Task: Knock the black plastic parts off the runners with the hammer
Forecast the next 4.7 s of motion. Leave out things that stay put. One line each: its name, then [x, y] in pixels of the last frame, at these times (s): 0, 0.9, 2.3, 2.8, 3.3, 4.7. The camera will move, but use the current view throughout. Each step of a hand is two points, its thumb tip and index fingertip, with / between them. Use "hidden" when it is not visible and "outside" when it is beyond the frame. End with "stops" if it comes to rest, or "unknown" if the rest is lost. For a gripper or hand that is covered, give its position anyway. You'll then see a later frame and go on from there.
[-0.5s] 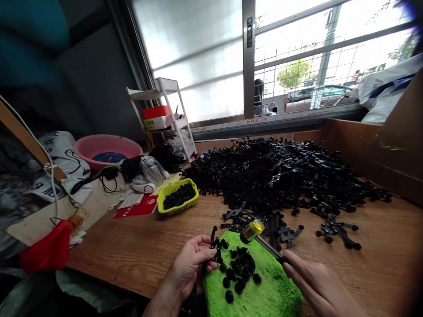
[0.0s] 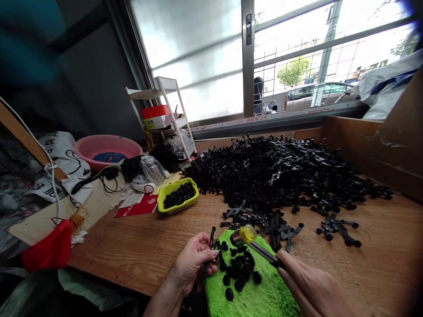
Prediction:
small hammer with yellow head: [255, 246] [236, 260] hidden hidden [242, 271] [251, 267]
black plastic runner: [215, 247] [213, 246] [208, 254] stops
left hand: [220, 251]/[211, 246] [220, 249]/[209, 246] [218, 257]/[216, 259] [217, 256]/[211, 264] [219, 256]/[214, 265] [217, 257]/[209, 265]
right hand: [279, 276]/[276, 282] [266, 278]/[265, 284] unknown

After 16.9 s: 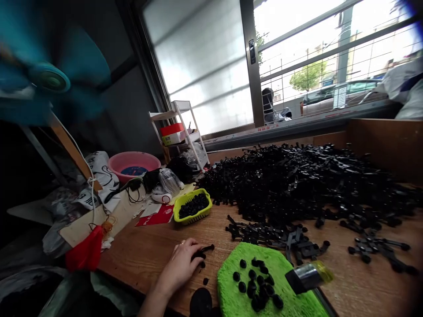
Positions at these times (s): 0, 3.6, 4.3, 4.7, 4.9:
black plastic runner: [201, 254] [225, 264] [224, 262] [232, 259] [231, 259]
left hand: [201, 256]/[204, 246] [226, 254]/[217, 252] [225, 255]/[222, 250] [236, 254]/[234, 249] [238, 253]/[235, 250]

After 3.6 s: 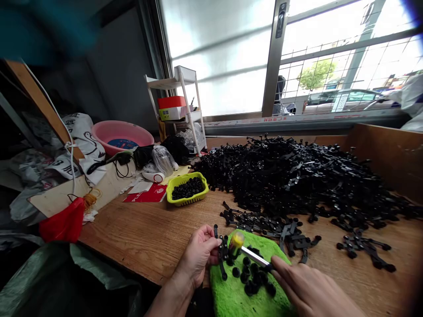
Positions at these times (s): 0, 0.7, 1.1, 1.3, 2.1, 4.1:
small hammer with yellow head: hidden [268, 237] [265, 239] [263, 241] [257, 246] [281, 268]
black plastic runner: [221, 251] [221, 248] [229, 246] [229, 246] [229, 245] [219, 293]
left hand: [223, 242]/[213, 239] [223, 242]/[219, 237] [235, 242]/[231, 237] [236, 242]/[233, 238] [236, 243]/[232, 237] [225, 281]/[224, 274]

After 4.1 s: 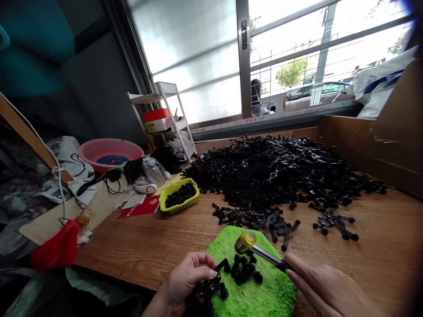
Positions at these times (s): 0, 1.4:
small hammer with yellow head: [258, 251] [249, 247]
right hand: [287, 274]/[278, 270] [274, 265]/[276, 272]

